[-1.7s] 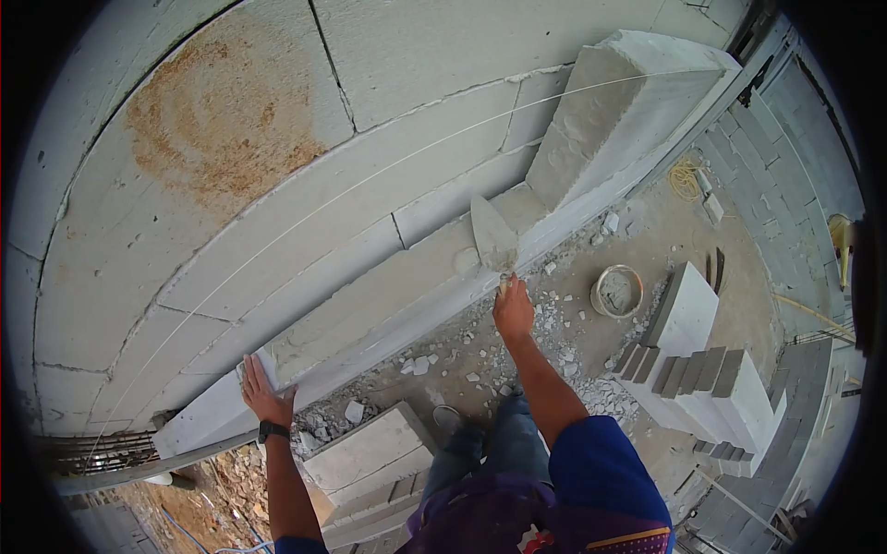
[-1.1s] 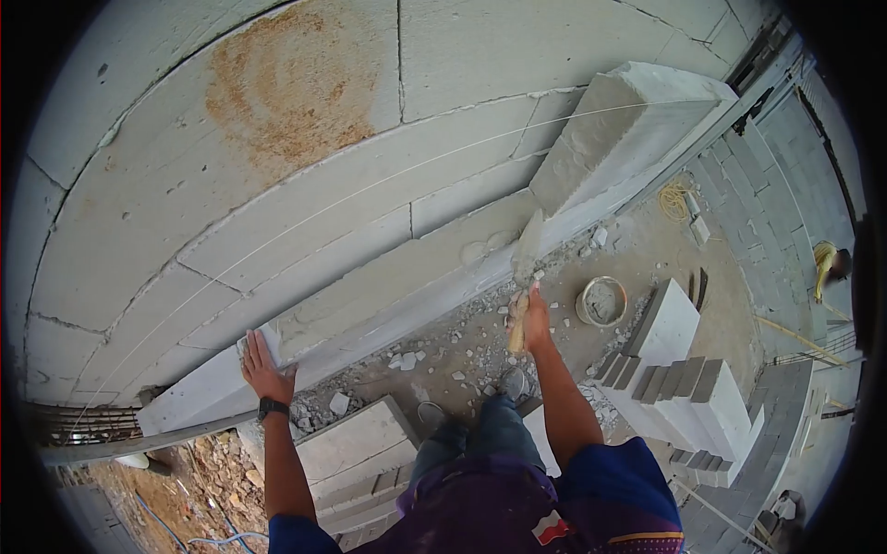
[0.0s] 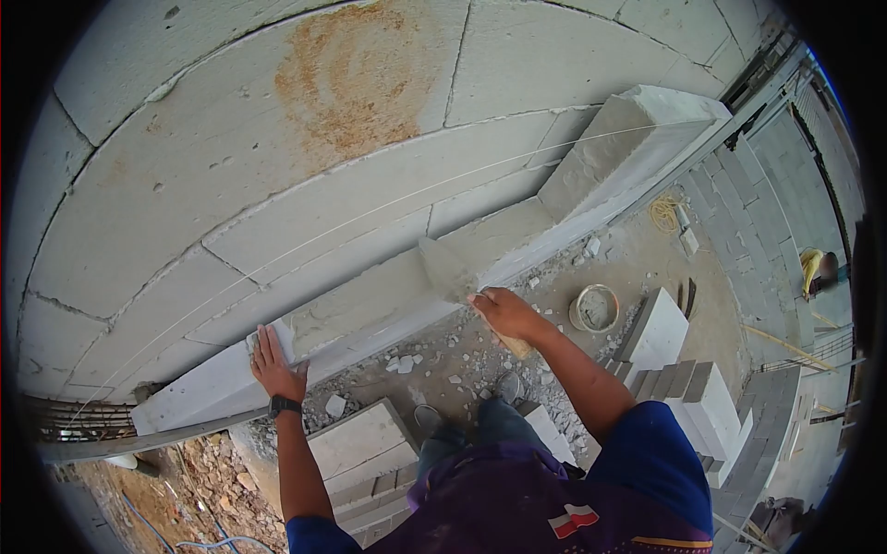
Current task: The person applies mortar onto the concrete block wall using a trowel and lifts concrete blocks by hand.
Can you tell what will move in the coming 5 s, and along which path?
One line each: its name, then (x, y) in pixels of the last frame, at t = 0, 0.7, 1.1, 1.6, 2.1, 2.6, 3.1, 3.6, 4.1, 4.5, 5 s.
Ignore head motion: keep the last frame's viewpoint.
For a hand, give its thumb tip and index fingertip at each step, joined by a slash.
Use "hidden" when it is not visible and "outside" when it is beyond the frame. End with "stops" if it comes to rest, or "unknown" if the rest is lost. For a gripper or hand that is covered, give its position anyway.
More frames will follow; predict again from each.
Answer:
pointed steel trowel with wooden handle: (455, 280) (480, 268) (485, 272) (359, 337) (587, 351) (604, 307) (598, 311) (600, 316) (634, 273) (570, 214) (634, 158)
right hand: (472, 297)/(482, 314) (500, 290)/(514, 293) (500, 286)/(504, 307) (382, 371)/(394, 364) (581, 377)/(590, 376) (609, 328)/(611, 329) (598, 322)/(600, 324) (598, 333)/(600, 336) (645, 302)/(647, 295) (592, 258)/(590, 257) (662, 184)/(658, 187)

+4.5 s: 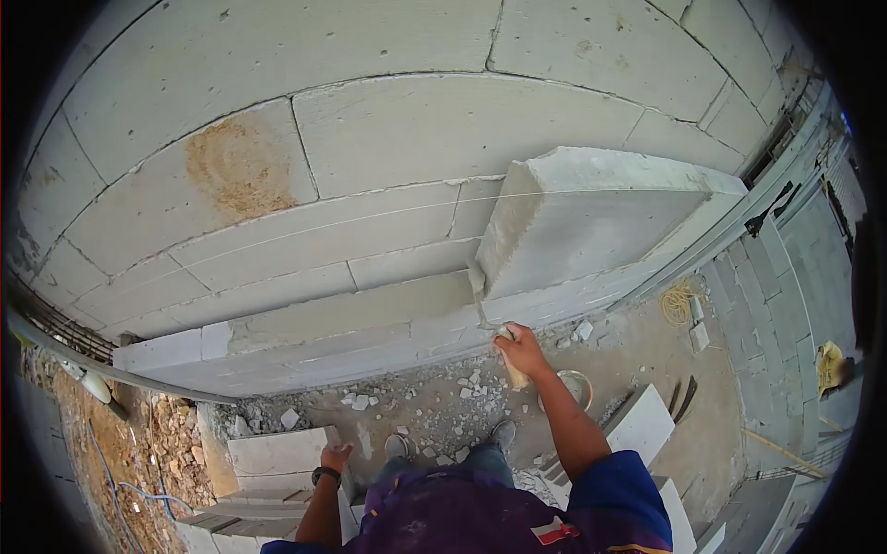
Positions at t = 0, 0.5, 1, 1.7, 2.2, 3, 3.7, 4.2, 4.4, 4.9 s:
pointed steel trowel with wooden handle: (480, 291) (518, 234) (548, 298) (507, 250) (521, 314) (476, 338) (504, 342) (470, 289) (496, 300) (493, 306)
left hand: (353, 446)/(342, 447) (387, 442)/(377, 443) (413, 408)/(400, 400) (404, 422)/(390, 416) (401, 429)/(390, 429) (396, 442)/(383, 440) (394, 436)/(381, 431) (390, 431)/(376, 421) (388, 442)/(374, 438) (393, 419)/(380, 409)
right hand: (494, 340)/(495, 339) (552, 266)/(550, 270) (576, 346)/(573, 341) (534, 284)/(537, 289) (549, 352)/(547, 350) (504, 379)/(513, 371) (490, 387)/(504, 384) (501, 302)/(500, 307) (528, 319)/(522, 321) (516, 338)/(517, 340)

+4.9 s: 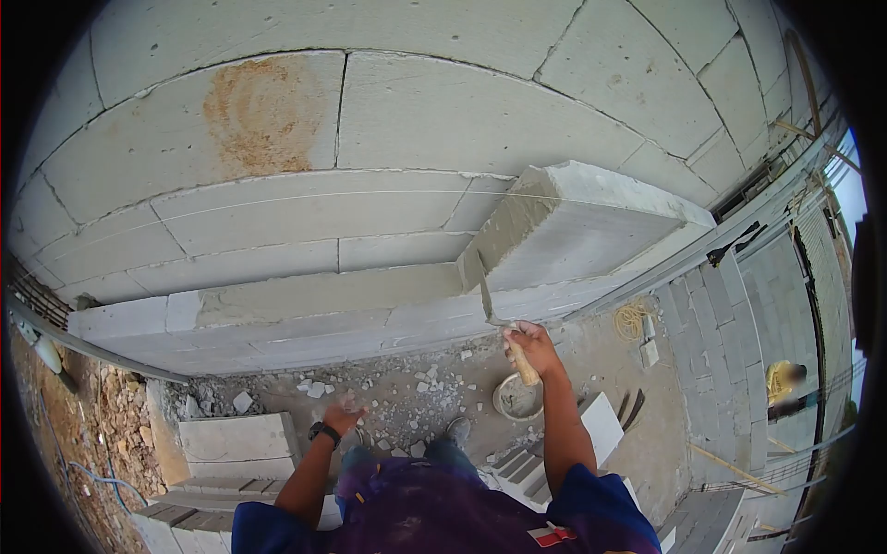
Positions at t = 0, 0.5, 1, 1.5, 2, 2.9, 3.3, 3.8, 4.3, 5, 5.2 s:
pointed steel trowel with wooden handle: (486, 299) (480, 297) (472, 286) (474, 287) (471, 279) (523, 301) (484, 273) (570, 258) (541, 211) (525, 246) (565, 239)
left hand: (365, 408)/(350, 397) (362, 423)/(346, 415) (365, 417)/(348, 411) (365, 423)/(351, 417) (380, 416)/(363, 409) (378, 414)/(363, 409) (376, 415)/(359, 408) (382, 419)/(366, 411) (375, 410)/(359, 402) (379, 394)/(366, 383) (384, 391)/(374, 379)
right hand: (507, 331)/(507, 334) (504, 321)/(499, 322) (489, 315)/(485, 318) (493, 314)/(490, 318) (489, 309)/(489, 315) (547, 340)/(539, 342) (514, 302)/(512, 308) (600, 303)/(585, 304) (577, 244)/(562, 250) (543, 316)/(555, 289) (578, 309)/(595, 284)

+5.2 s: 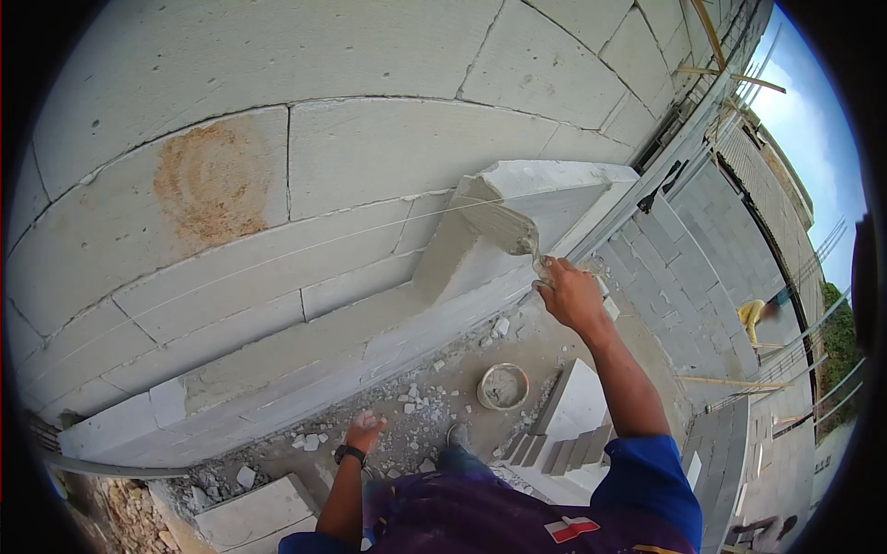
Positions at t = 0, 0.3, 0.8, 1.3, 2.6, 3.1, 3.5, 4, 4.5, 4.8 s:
pointed steel trowel with wooden handle: (513, 233) (476, 301) (485, 252) (514, 250) (483, 249) (520, 360) (528, 394) (501, 383) (511, 387) (506, 348)
left hand: (384, 420)/(370, 412) (366, 444)/(355, 438) (343, 448)/(335, 443) (351, 460)/(336, 456) (375, 454)/(359, 451) (371, 453)/(356, 451) (405, 440)/(390, 437) (477, 448)/(466, 450) (461, 439)/(446, 439) (450, 440)/(434, 436)
right hand: (542, 289)/(550, 264) (507, 345)/(517, 339) (525, 297)/(533, 298) (553, 282)/(540, 291) (515, 281)/(511, 286) (538, 391)/(541, 385) (532, 408)/(532, 409) (497, 393)/(497, 394) (510, 406)/(515, 404) (513, 374)/(519, 366)

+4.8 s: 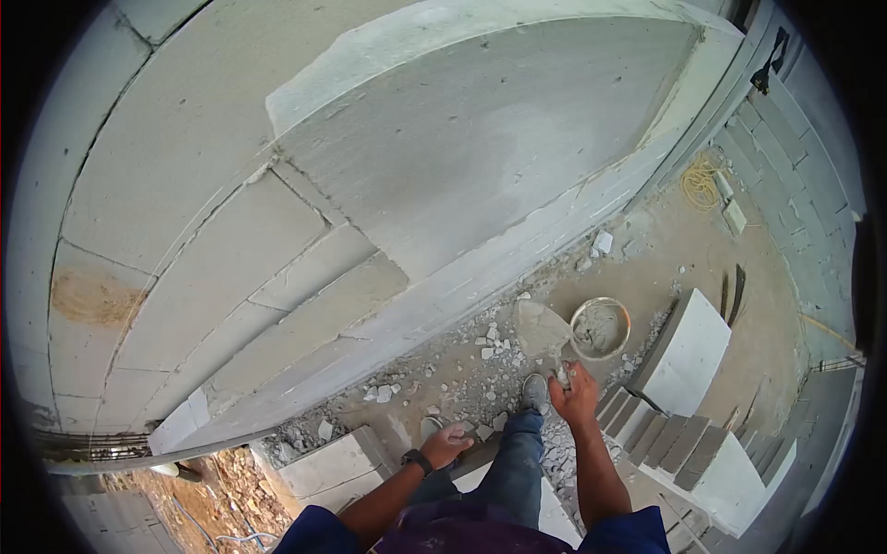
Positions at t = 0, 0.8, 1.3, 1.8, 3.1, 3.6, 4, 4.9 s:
pointed steel trowel with wooden handle: (545, 334) (345, 272) (342, 252) (393, 301) (319, 226) (220, 194) (237, 134) (268, 130)
left hand: (470, 441)/(461, 427) (376, 445)/(371, 439) (382, 421)/(376, 409) (385, 443)/(377, 433) (379, 453)/(371, 443) (382, 448)/(373, 437) (385, 451)/(376, 443) (386, 427)/(377, 415)
right hand: (551, 377)/(561, 366) (386, 332)/(395, 334) (394, 347)/(394, 335) (430, 326)/(434, 330) (392, 285)/(397, 298) (295, 336)/(320, 198) (268, 54)/(283, 23) (313, 13)/(298, 19)

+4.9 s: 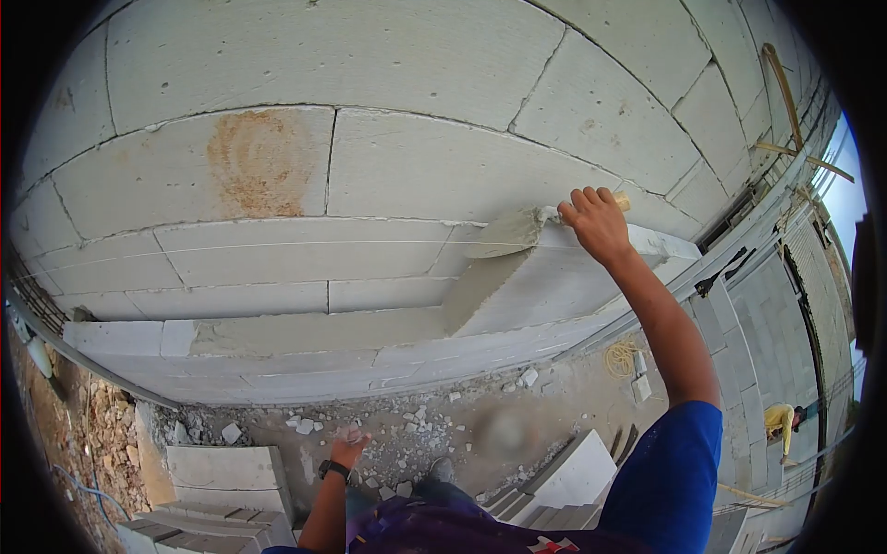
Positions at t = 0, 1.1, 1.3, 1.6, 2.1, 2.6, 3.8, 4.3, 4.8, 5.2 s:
pointed steel trowel with wooden handle: (518, 229) (572, 211) (606, 192) (579, 224) (544, 300) (527, 279) (510, 292) (450, 342) (482, 304) (537, 295)
left hand: (369, 437)/(354, 427) (338, 466)/(325, 463) (319, 470)/(308, 469) (327, 436)/(316, 432) (339, 459)/(328, 453) (327, 423)/(319, 413) (320, 445)/(315, 438) (314, 448)/(305, 438) (322, 443)/(317, 436) (334, 442)/(328, 435)
right hand: (575, 216)/(570, 212) (617, 219)/(639, 225) (658, 217)/(674, 226) (627, 233)/(641, 221) (531, 379)/(551, 367) (497, 326)/(520, 332) (482, 343)/(506, 341) (429, 377)/(448, 376) (457, 348)/(479, 345) (495, 351)/(519, 348)

